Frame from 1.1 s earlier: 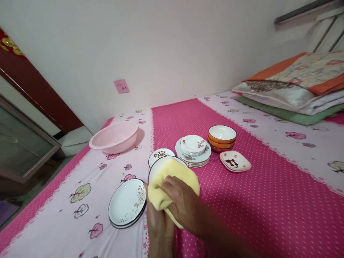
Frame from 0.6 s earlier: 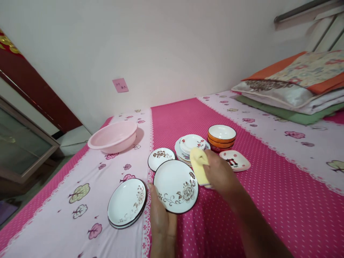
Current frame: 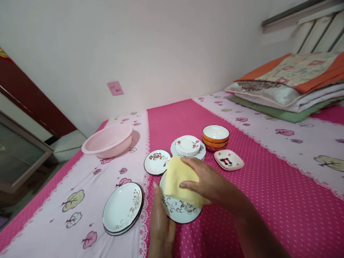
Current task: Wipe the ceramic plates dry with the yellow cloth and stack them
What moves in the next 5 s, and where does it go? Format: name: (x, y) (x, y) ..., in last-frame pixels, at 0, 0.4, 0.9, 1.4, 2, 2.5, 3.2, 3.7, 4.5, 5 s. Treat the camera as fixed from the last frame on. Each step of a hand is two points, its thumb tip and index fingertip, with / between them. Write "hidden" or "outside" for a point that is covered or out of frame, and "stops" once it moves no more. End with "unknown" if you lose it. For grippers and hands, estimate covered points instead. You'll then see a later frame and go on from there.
yellow cloth: (182, 182) (197, 196) (192, 192) (164, 198) (188, 199) (159, 202) (196, 194) (201, 172) (218, 151) (219, 150)
dark-rimmed white floral plate: (181, 197) (185, 203) (172, 192) (148, 183) (165, 209) (141, 187) (179, 209) (167, 188) (159, 162) (158, 162)
left hand: (158, 182)/(170, 175) (175, 185)/(182, 182) (155, 183)/(162, 176) (140, 190)/(147, 185) (153, 185)/(156, 194) (120, 198)/(127, 191) (162, 194)/(160, 206) (155, 196)/(152, 206) (154, 170)/(153, 169) (155, 168)/(155, 168)
right hand: (180, 183)/(180, 160) (180, 187)/(176, 170) (178, 174)/(176, 166) (162, 177)/(160, 178) (172, 189)/(169, 182) (157, 183)/(154, 184) (186, 191)/(179, 185) (195, 161)/(193, 159) (221, 140)/(215, 142) (222, 139)/(215, 142)

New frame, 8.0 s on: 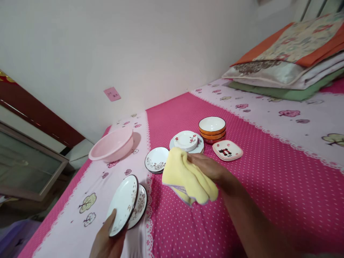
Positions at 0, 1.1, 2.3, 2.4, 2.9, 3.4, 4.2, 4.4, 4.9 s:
yellow cloth: (187, 177) (164, 188) (182, 181) (185, 189) (180, 179) (168, 174) (162, 174) (162, 172) (185, 177)
dark-rimmed white floral plate: (123, 205) (170, 177) (174, 193) (177, 202) (159, 182) (149, 170) (147, 164) (148, 164) (174, 187)
left hand: (122, 207)/(119, 202) (160, 174)/(164, 170) (168, 181)/(164, 172) (172, 182)/(169, 174) (151, 177)/(150, 171) (142, 171)/(140, 167) (130, 168)/(135, 164) (134, 168)/(138, 166) (162, 179)/(157, 189)
right hand: (184, 154)/(179, 162) (164, 190)/(160, 189) (177, 171)/(172, 160) (177, 176)/(171, 166) (172, 165)/(171, 157) (166, 161)/(162, 158) (164, 162)/(161, 161) (164, 162)/(162, 159) (177, 169)/(174, 164)

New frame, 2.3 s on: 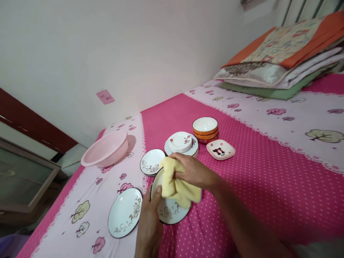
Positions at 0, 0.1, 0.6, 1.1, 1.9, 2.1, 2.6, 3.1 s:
yellow cloth: (177, 183) (180, 191) (175, 182) (163, 177) (156, 177) (157, 175) (180, 179) (198, 151)
dark-rimmed white floral plate: (170, 196) (173, 205) (155, 186) (143, 174) (141, 167) (142, 168) (170, 190) (153, 174)
left hand: (163, 184)/(159, 175) (166, 185)/(164, 177) (145, 182)/(145, 175) (135, 176)/(134, 172) (123, 174)/(128, 169) (128, 173)/(132, 171) (156, 182)/(152, 193) (147, 183)/(143, 190)
right hand: (172, 173)/(166, 162) (172, 178)/(166, 169) (166, 168)/(166, 160) (160, 164)/(157, 161) (158, 165)/(155, 164) (158, 165)/(157, 162) (172, 171)/(169, 167) (194, 143)/(195, 141)

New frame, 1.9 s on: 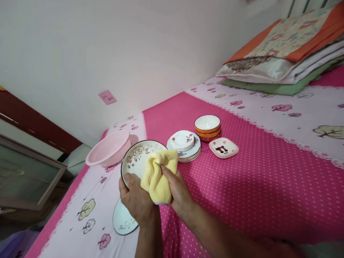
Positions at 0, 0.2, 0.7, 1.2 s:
yellow cloth: (159, 176) (159, 174) (182, 178) (200, 149)
dark-rimmed white floral plate: (144, 166) (144, 167) (172, 188) (155, 173)
left hand: (126, 172)/(131, 168) (131, 171)/(134, 170) (159, 181)/(155, 191) (150, 182)/(146, 189)
right hand: (160, 164)/(158, 163) (160, 164)/(159, 161) (174, 170)/(171, 165) (196, 141)/(197, 139)

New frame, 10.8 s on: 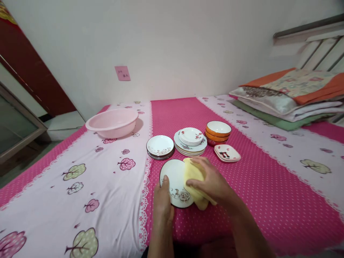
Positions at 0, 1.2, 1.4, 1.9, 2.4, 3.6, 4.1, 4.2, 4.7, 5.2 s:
yellow cloth: (197, 183) (198, 192) (200, 186) (179, 184) (192, 182) (192, 186) (175, 193) (175, 195) (180, 204) (175, 200)
dark-rimmed white floral plate: (178, 183) (192, 215) (187, 204) (161, 176) (175, 188) (176, 201) (161, 177) (163, 178) (154, 198) (157, 146)
left hand: (169, 176)/(171, 173) (183, 183)/(192, 184) (175, 178)/(183, 178) (143, 176)/(147, 170) (161, 170)/(162, 168) (164, 175)/(166, 177) (142, 176)/(146, 181) (147, 172)/(146, 180) (140, 194)/(140, 189) (147, 154)/(147, 151)
right hand: (188, 178)/(189, 162) (185, 188)/(187, 182) (185, 180)/(185, 173) (178, 169)/(171, 168) (186, 174)/(182, 172) (189, 186)/(183, 179) (173, 183)/(169, 176) (178, 183)/(172, 176) (178, 178)/(171, 182) (178, 179)/(172, 179)

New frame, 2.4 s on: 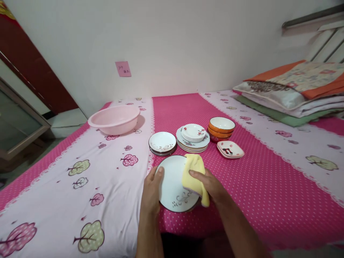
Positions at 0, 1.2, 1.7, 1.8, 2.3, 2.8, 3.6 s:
yellow cloth: (195, 178) (195, 182) (178, 188) (177, 190) (183, 199) (177, 195) (177, 195)
dark-rimmed white floral plate: (178, 183) (180, 196) (164, 172) (166, 174) (157, 193) (159, 142) (163, 141)
left hand: (164, 166)/(165, 164) (167, 170)/(169, 173) (145, 171)/(149, 176) (149, 168)/(149, 176) (143, 188)/(143, 184) (149, 150)/(149, 148) (159, 146)/(159, 146)
right hand: (189, 170)/(185, 168) (191, 181)/(185, 175) (176, 178)/(172, 172) (180, 178)/(174, 172) (181, 174)/(173, 178) (180, 174)/(175, 175) (180, 173)/(174, 174)

